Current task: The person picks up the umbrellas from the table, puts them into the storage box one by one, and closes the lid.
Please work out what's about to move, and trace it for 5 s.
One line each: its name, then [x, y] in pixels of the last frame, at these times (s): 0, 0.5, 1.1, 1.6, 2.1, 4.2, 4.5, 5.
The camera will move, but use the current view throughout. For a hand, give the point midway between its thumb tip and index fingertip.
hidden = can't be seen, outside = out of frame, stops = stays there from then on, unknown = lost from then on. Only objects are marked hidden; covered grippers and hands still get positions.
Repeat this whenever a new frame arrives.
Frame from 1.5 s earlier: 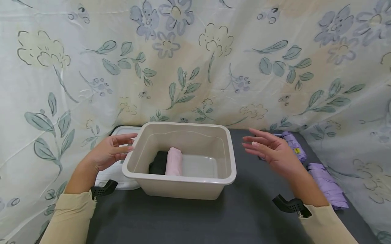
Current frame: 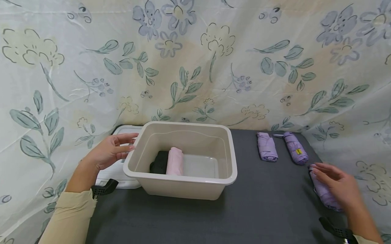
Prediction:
large lavender folded umbrella: [325, 190] [325, 190] [325, 190] [325, 190] [324, 189] hidden [323, 186] [304, 177]
right hand: [316, 168] [329, 171] [329, 177] [331, 181] [326, 180] unknown

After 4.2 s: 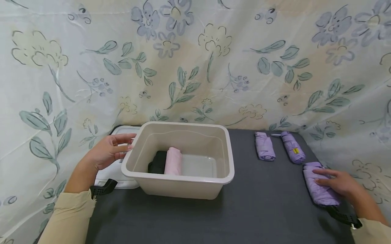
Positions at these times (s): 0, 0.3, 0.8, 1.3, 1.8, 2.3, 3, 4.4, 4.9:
large lavender folded umbrella: hidden [318, 183] [301, 179] [289, 175] [280, 165] [267, 151] [235, 138] [190, 143] [184, 151]

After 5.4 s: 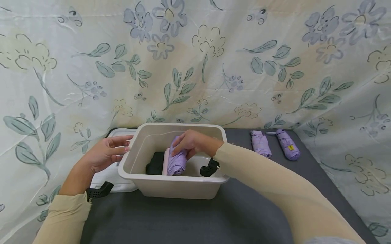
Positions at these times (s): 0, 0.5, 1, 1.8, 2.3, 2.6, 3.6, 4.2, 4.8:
large lavender folded umbrella: [177, 157] [175, 159] [176, 163] [185, 163] stops
right hand: [173, 153] [171, 156] [169, 157] [176, 155] [184, 149] [191, 141] [242, 126] [274, 128] [285, 130]

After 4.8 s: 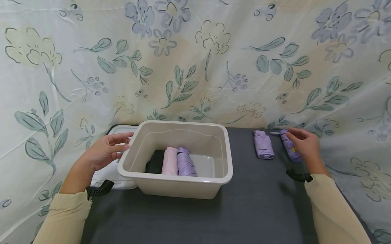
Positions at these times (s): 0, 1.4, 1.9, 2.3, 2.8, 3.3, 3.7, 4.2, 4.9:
right hand: [290, 131] [292, 139] [291, 141] stops

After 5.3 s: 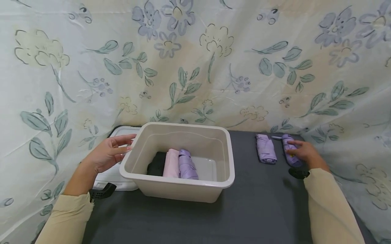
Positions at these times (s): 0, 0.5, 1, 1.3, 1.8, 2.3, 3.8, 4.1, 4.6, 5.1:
purple folded umbrella with yellow tag: [291, 150] [292, 150] [289, 152] [288, 152] [283, 150] [280, 146] [253, 130] [242, 128] [218, 137] [200, 139]
right hand: [292, 147] [293, 146] [290, 148] [289, 148] [284, 145] [280, 140] [252, 120] [240, 119] [215, 129] [197, 131]

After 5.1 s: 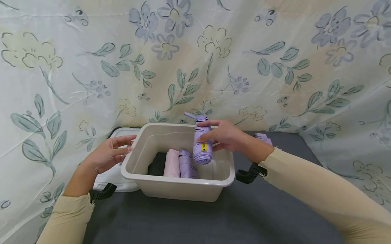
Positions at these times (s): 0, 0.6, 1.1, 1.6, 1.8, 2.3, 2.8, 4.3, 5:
purple folded umbrella with yellow tag: [202, 140] [195, 148] [191, 158] [191, 160] [191, 161] [191, 164] [194, 167] [202, 168] [202, 168]
right hand: [199, 133] [189, 141] [185, 150] [185, 154] [185, 156] [184, 160] [185, 156] [241, 130] [263, 135]

